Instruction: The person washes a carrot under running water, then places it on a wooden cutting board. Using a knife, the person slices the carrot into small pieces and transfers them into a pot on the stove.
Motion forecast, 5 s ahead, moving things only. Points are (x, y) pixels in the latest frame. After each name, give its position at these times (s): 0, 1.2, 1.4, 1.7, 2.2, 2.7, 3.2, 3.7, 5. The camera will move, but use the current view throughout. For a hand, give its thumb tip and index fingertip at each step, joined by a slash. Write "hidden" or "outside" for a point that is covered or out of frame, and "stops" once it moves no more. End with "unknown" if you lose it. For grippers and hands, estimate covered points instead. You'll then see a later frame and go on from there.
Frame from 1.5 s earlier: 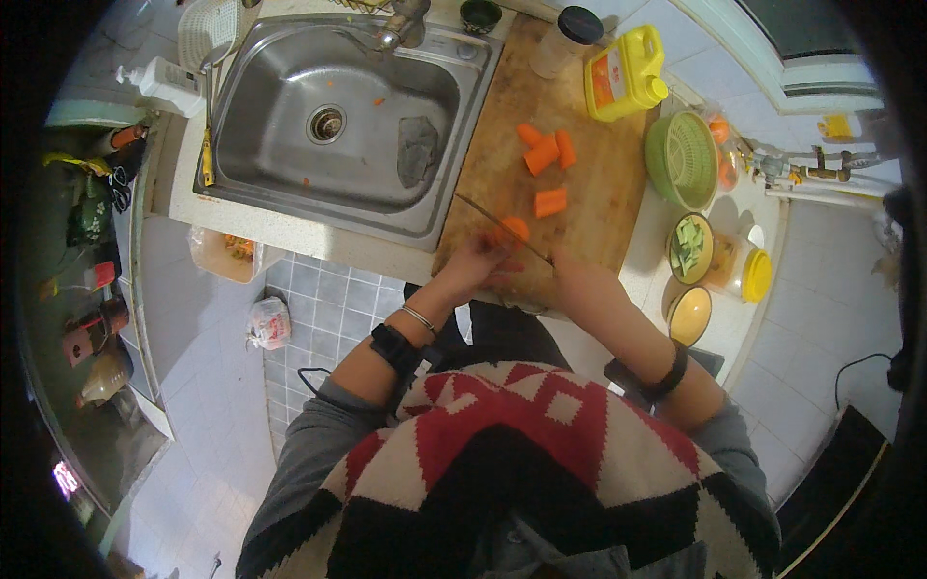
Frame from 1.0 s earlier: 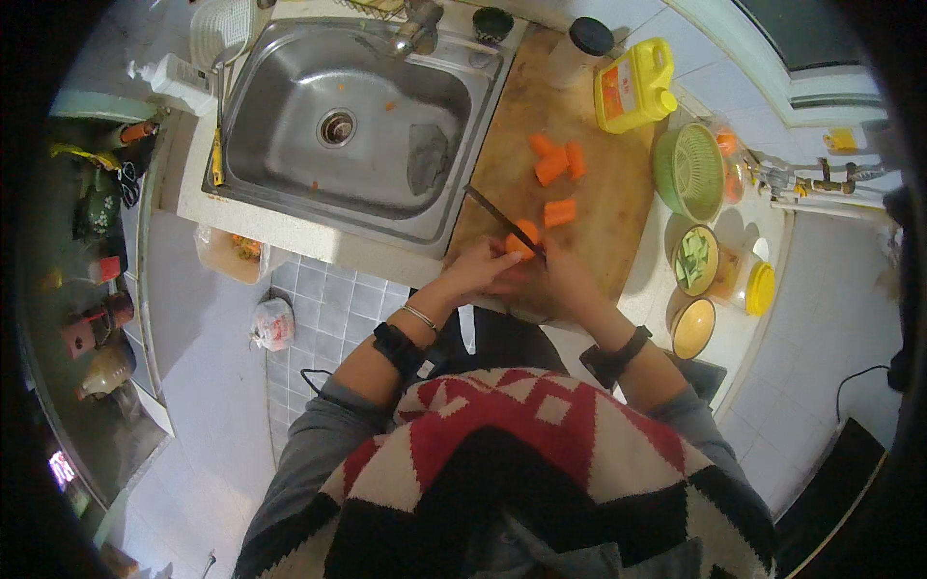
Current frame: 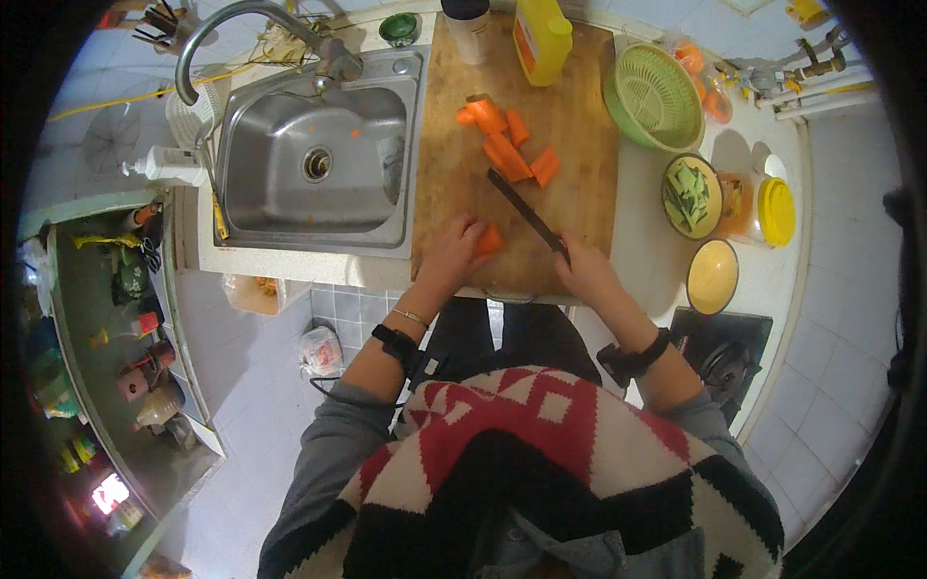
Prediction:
kitchen cleaver: (524, 210) (488, 229) (491, 219) (488, 230) (477, 204) (474, 221) (481, 227) (484, 205) (479, 220)
left hand: (487, 252)/(483, 223) (481, 265)/(493, 246) (483, 262)/(497, 240) (489, 262)/(497, 244) (485, 261)/(499, 239) (482, 265)/(500, 242) (490, 262)/(499, 244) (479, 263)/(498, 241) (479, 257)/(490, 235)
right hand: (559, 256)/(559, 238) (544, 275)/(540, 263) (536, 264)/(537, 250) (544, 276)/(543, 262) (524, 248)/(522, 229) (528, 264)/(524, 245) (541, 267)/(536, 251) (524, 246)/(519, 229) (528, 250)/(526, 235)

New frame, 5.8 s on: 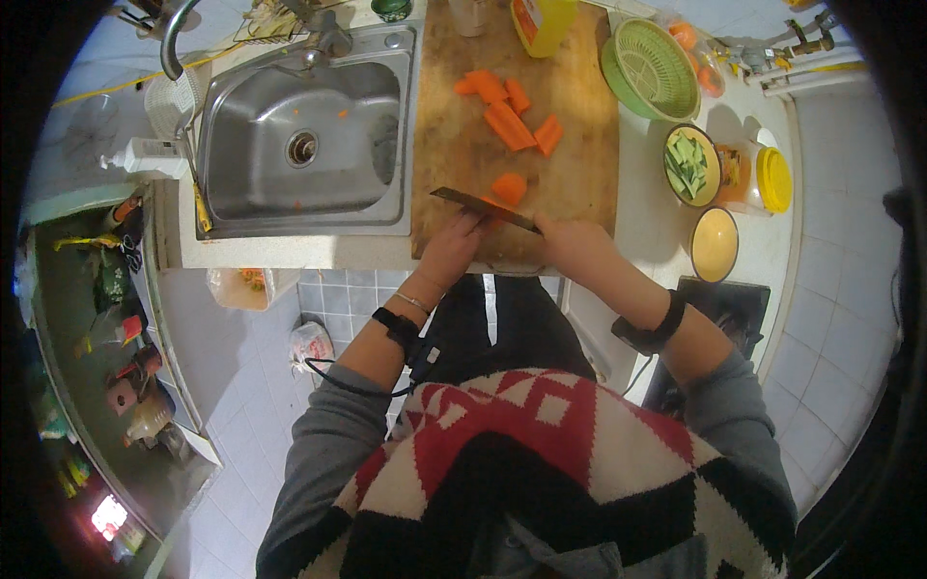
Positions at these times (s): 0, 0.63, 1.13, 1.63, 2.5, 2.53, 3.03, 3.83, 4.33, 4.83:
kitchen cleaver: (485, 207) (473, 186) (470, 205) (478, 204) (458, 184) (455, 184) (496, 167) (471, 196) (478, 197) (463, 187)
right hand: (547, 241)/(543, 227) (524, 226)/(518, 204) (536, 235)/(529, 216) (541, 230)/(534, 215) (515, 220)/(513, 210) (514, 221)/(512, 211) (537, 214)/(535, 200) (531, 237)/(522, 216) (537, 237)/(528, 213) (519, 229)/(511, 206)

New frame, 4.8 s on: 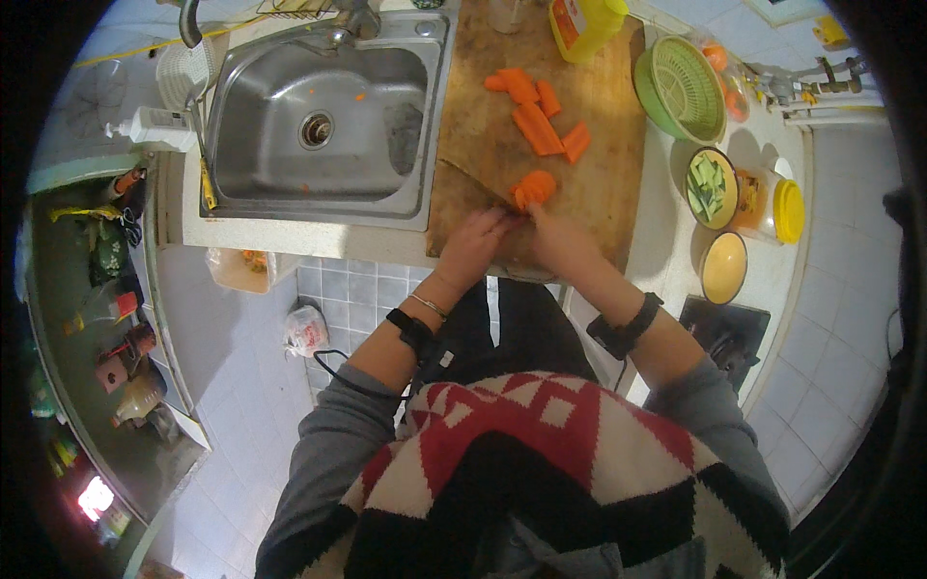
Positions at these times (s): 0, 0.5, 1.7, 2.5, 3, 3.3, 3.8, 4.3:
kitchen cleaver: (484, 187) (495, 198) (521, 194) (492, 195) (486, 200) (513, 187) (490, 206) (485, 200)
left hand: (499, 238)/(515, 219) (503, 235)/(514, 215) (511, 233)/(485, 198) (503, 240)/(498, 220) (509, 240)/(499, 213) (492, 238)/(495, 215) (488, 244)/(495, 226) (488, 240)/(502, 221)
right hand: (537, 234)/(530, 210) (550, 243)/(544, 226) (561, 242)/(558, 222) (539, 250)/(540, 234) (541, 255)/(540, 241) (554, 241)/(555, 224) (551, 248)/(549, 234) (547, 242)/(545, 228)

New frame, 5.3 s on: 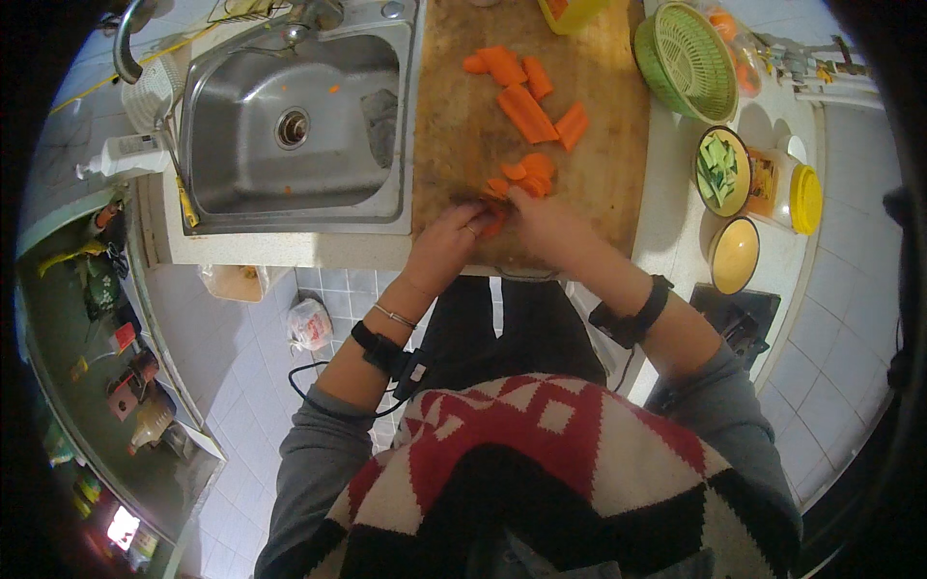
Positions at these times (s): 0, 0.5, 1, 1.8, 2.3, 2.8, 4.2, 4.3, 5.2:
kitchen cleaver: (463, 190) (453, 189) (455, 191) (489, 178) (478, 190) (474, 181) (461, 181) stops
left hand: (477, 235)/(492, 215) (480, 236)/(494, 216) (481, 237)/(494, 216) (497, 227)/(478, 201) (489, 237)/(486, 214) (483, 236)/(493, 219) stops
right hand: (517, 216)/(513, 194) (525, 228)/(515, 205) (531, 234)/(520, 206) (541, 235)/(541, 212) (544, 237)/(541, 217) (537, 237)/(529, 214) (525, 233)/(523, 208) (523, 230)/(518, 207) (516, 227)/(516, 205)

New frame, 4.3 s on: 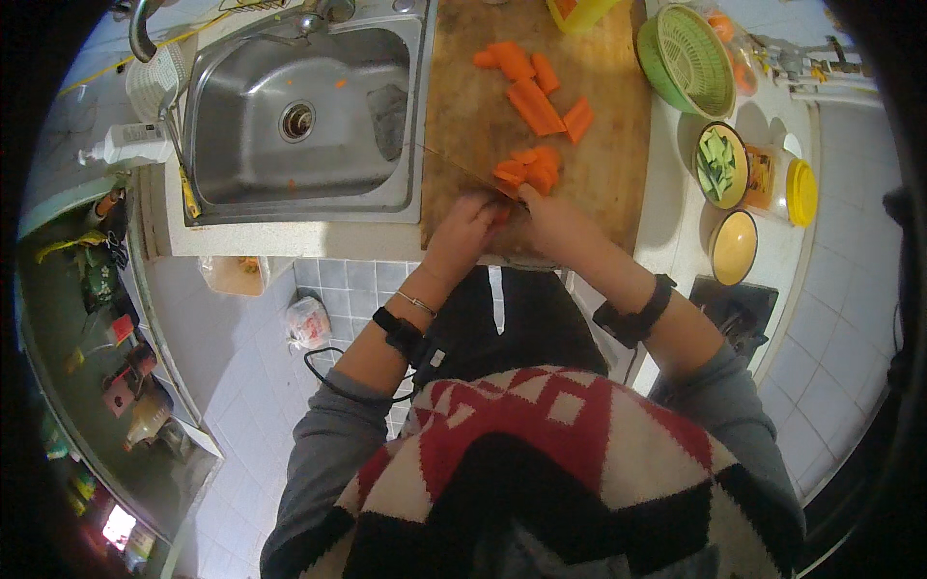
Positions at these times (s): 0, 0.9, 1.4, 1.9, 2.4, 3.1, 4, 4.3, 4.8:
kitchen cleaver: (472, 172) (470, 171) (474, 172) (494, 160) (475, 175) (474, 171) (478, 179) (474, 174) (477, 182)
left hand: (497, 225)/(503, 207) (496, 225)/(500, 206) (498, 225)/(501, 206) (498, 223)/(498, 206) (496, 226)/(510, 212) (496, 219)/(494, 205) (500, 208)/(507, 211) stops
right hand: (530, 220)/(525, 198) (523, 217)/(522, 196) (524, 216)/(522, 196) (539, 205)/(541, 187) (536, 229)/(534, 207) (532, 216)/(530, 196) (532, 226)/(536, 208) (526, 219)/(530, 202) (534, 228)/(538, 212)

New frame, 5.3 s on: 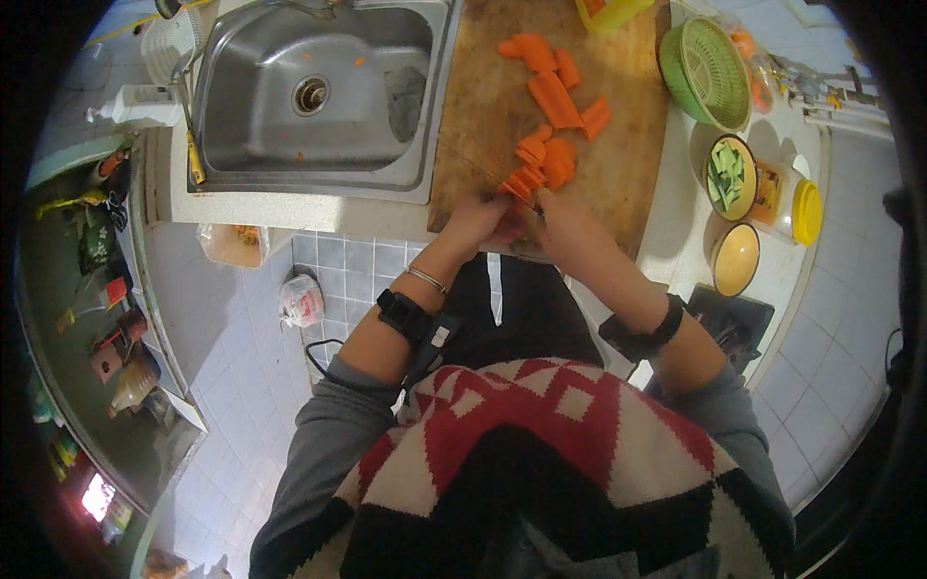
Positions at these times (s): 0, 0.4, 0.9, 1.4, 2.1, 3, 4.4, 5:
right hand: (539, 221)/(543, 204) (538, 225)/(541, 210) (544, 227)/(549, 212) (540, 223)/(542, 206) (538, 232)/(542, 211) (536, 228)/(537, 208) (527, 226)/(532, 207) (519, 221)/(526, 203)

